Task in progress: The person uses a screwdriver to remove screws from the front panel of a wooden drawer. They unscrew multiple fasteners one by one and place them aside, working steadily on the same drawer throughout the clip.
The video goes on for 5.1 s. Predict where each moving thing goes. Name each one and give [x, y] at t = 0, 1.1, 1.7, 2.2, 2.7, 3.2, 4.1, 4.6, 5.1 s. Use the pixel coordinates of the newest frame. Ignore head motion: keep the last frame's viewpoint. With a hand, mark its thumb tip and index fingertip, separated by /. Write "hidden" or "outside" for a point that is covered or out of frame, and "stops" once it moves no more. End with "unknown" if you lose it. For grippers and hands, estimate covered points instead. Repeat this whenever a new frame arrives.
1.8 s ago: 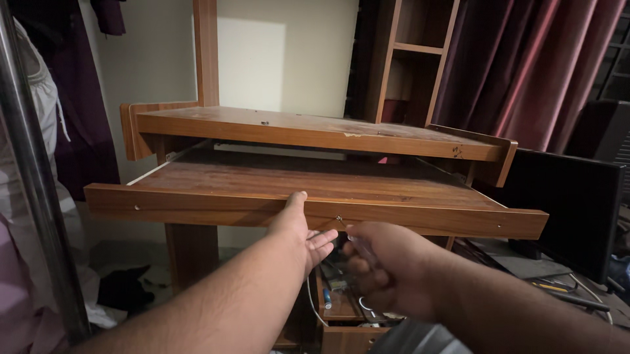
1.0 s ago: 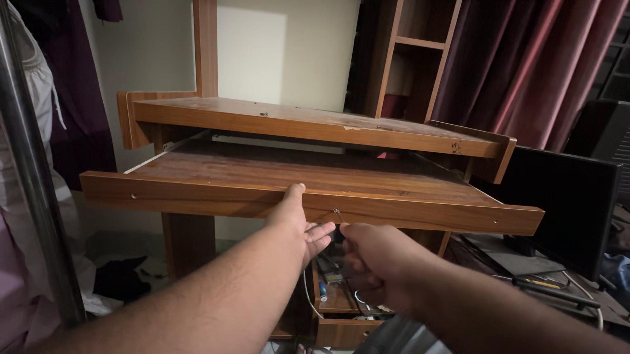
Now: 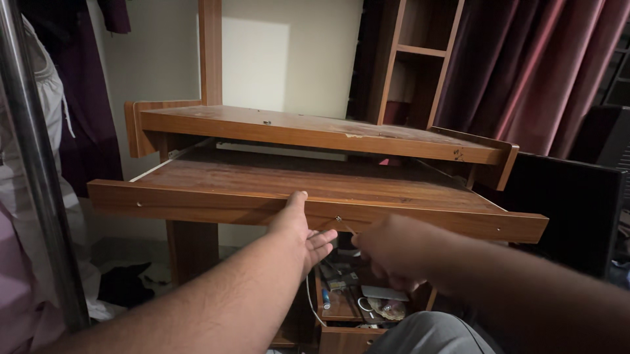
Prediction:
clear-handled screwdriver: [355, 235] [345, 247] [346, 234] [349, 240] [352, 234] [350, 234] [355, 235] [351, 234] [355, 246]
right hand: [363, 241]/[374, 265] [346, 239]/[339, 253] [365, 279]/[345, 240] [353, 232]/[349, 249] [358, 243]/[369, 266] [349, 236]/[356, 243] [355, 247]/[361, 261] [345, 233]/[360, 245] [351, 237]/[355, 250]

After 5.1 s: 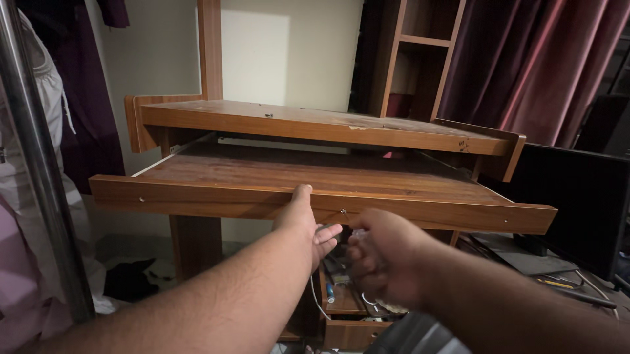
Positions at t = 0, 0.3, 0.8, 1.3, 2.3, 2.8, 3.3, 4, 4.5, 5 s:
clear-handled screwdriver: [358, 237] [357, 224] [352, 228] [360, 235] [349, 221] [358, 235] [363, 227] [348, 223] [351, 230] [359, 245]
right hand: [355, 228]/[358, 241] [360, 231]/[372, 247] [357, 221]/[359, 232] [364, 222]/[358, 241] [345, 222]/[360, 228] [355, 227]/[356, 242] [359, 229]/[370, 237] [347, 230]/[345, 231] [353, 226]/[352, 231] [349, 234]/[349, 248]

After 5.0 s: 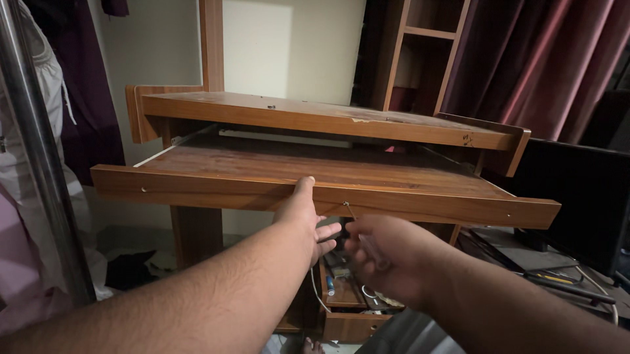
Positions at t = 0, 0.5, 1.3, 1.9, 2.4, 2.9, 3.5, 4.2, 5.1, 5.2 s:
clear-handled screwdriver: [362, 237] [359, 220] [362, 225] [355, 217] [359, 224] [363, 230] [354, 218] stops
left hand: [310, 177]/[309, 203] [309, 177]/[310, 204] [310, 178]/[307, 202] [310, 177]/[309, 203] [308, 177]/[310, 203] [309, 175]/[308, 201] [306, 165]/[342, 199] [307, 175]/[307, 201] stops
right hand: [353, 225]/[352, 239] [361, 225]/[369, 256] [358, 219]/[367, 228] [356, 217]/[363, 236] [361, 212]/[362, 226] [362, 226]/[362, 239] [361, 218]/[363, 233] [353, 213]/[356, 228] [360, 222]/[358, 243] [353, 215]/[362, 232]

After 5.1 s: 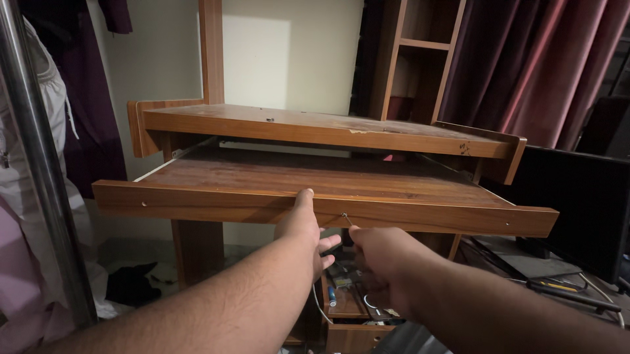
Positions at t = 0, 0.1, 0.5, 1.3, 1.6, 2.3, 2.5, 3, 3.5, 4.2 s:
clear-handled screwdriver: [352, 228] [352, 229] [352, 236] [361, 232] [353, 229] [352, 235] [359, 244] [355, 230] stops
right hand: [359, 232]/[357, 253] [351, 226]/[361, 242] [354, 225]/[363, 248] [360, 237]/[375, 249] [356, 230]/[354, 250] [352, 225]/[359, 244] [353, 238]/[356, 248] [357, 234]/[356, 266] [358, 221]/[366, 239] [358, 236]/[355, 255]

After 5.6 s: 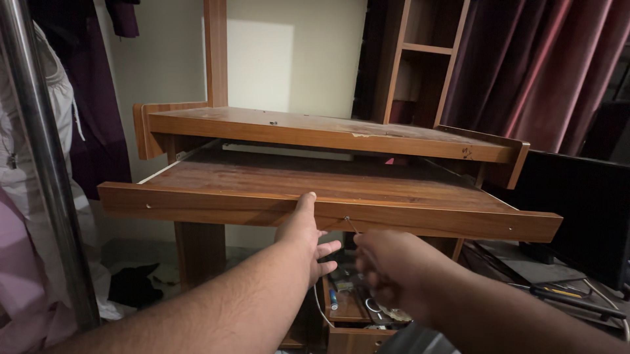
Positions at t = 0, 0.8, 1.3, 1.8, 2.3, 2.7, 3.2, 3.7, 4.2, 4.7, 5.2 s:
right hand: [359, 237]/[361, 258] [360, 238]/[356, 265] [356, 232]/[368, 246] [361, 235]/[351, 255] [360, 248]/[361, 251] [358, 235]/[361, 258] [360, 230]/[364, 248] [367, 245]/[370, 265] [365, 242]/[360, 263] [359, 228]/[369, 242] [363, 241]/[363, 257]

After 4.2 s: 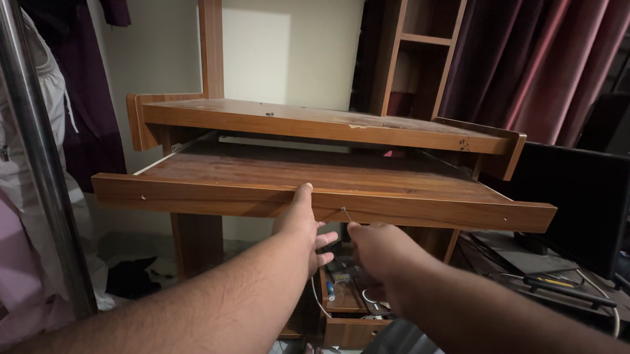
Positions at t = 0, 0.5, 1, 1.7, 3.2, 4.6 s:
right hand: [359, 229]/[354, 250] [353, 216]/[363, 229] [358, 228]/[357, 244] [350, 223]/[360, 238] [356, 225]/[358, 247] [359, 231]/[354, 262]

